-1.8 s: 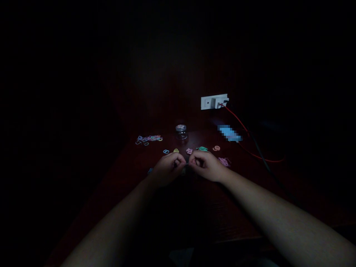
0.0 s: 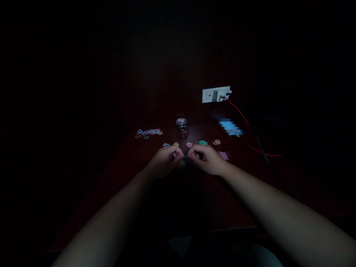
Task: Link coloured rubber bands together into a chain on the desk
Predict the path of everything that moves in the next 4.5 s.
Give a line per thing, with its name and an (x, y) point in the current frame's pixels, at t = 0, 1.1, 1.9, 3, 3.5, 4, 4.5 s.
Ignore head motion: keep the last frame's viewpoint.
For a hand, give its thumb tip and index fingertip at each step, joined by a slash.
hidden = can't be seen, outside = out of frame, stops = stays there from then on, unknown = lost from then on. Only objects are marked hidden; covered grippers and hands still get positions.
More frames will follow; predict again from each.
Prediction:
blue rubber band: (137, 136) (137, 136) (137, 136) hidden hidden (142, 140) (164, 143)
left hand: (183, 156)/(182, 158) (175, 160)/(175, 161) (178, 159)/(174, 162) (148, 140)/(146, 136) unknown

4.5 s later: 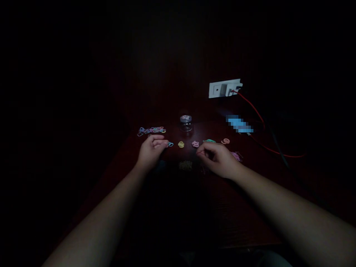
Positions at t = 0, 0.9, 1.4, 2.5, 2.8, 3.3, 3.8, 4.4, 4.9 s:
small rubber band chain: (197, 154) (192, 154) (196, 151) (192, 155) (191, 156) (191, 156) (190, 159) (191, 158) (192, 156)
blue rubber band: (167, 144) (186, 156) (163, 145) (188, 158) hidden hidden hidden hidden hidden
left hand: (167, 144)/(163, 139) (189, 156)/(185, 149) (165, 147)/(165, 143) (189, 157)/(188, 155) (189, 159)/(189, 158) (186, 159)/(186, 159) stops
right hand: (199, 156)/(198, 158) (196, 154)/(195, 156) (197, 152)/(197, 155) (194, 158)/(193, 153) (194, 158)/(193, 159) (197, 157)/(197, 159) (194, 159)/(194, 161) (193, 159)/(193, 160) (197, 155)/(196, 157)

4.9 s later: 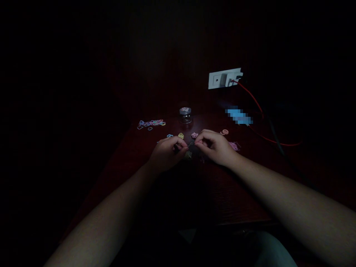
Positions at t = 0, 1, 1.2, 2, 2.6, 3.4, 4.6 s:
small rubber band chain: (192, 145) (192, 147) (191, 148) (195, 145) (197, 142) (197, 142) (201, 137)
left hand: (186, 148)/(185, 148) (189, 152)/(188, 147) (188, 150)/(187, 150) (182, 150)/(184, 150) (185, 153)/(185, 150) (158, 143)/(159, 144) (198, 139)/(198, 135)
right hand: (197, 144)/(196, 145) (195, 146)/(195, 148) (195, 147)/(195, 150) (198, 144)/(198, 147) (198, 143)/(199, 146) (199, 143)/(199, 145) (203, 138)/(201, 140)

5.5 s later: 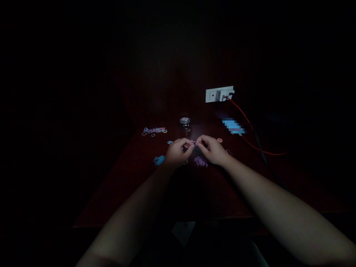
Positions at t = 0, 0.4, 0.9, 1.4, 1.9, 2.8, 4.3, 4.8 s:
left hand: (193, 147)/(193, 147) (194, 147)/(193, 148) (193, 147)/(192, 148) (192, 147)/(191, 149) (192, 148)/(191, 149) (192, 148)/(191, 148) (184, 145)/(183, 146) (157, 156)/(157, 156)

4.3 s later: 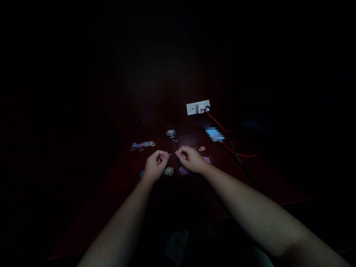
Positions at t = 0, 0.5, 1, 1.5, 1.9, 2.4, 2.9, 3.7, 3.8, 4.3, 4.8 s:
left hand: (167, 156)/(167, 158) (143, 170)/(143, 170) (141, 165)/(139, 172) (141, 153)/(141, 154) (147, 146)/(147, 145) (146, 145)/(146, 146) (148, 150)/(148, 151) (146, 152)/(147, 151) (145, 151)/(147, 151) (145, 153)/(146, 151) (151, 152)/(150, 152)

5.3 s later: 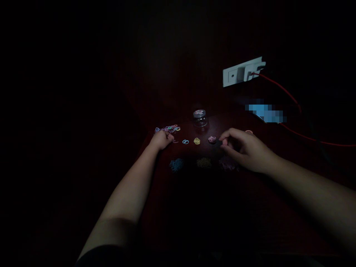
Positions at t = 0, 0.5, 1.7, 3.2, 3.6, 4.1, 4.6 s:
pink rubber band: hidden (169, 133) (211, 149) (215, 146) stops
left hand: (173, 139)/(173, 140) (170, 132)/(171, 135) (219, 149)/(206, 149) (216, 147)/(215, 149) (214, 147)/(215, 152) (215, 147)/(215, 146) (215, 149)/(215, 143)
right hand: (223, 146)/(220, 143) (223, 147)/(220, 143) (216, 152)/(212, 150) (219, 144)/(221, 151) (219, 145)/(221, 151) (219, 145)/(221, 151) (219, 146)/(218, 148)

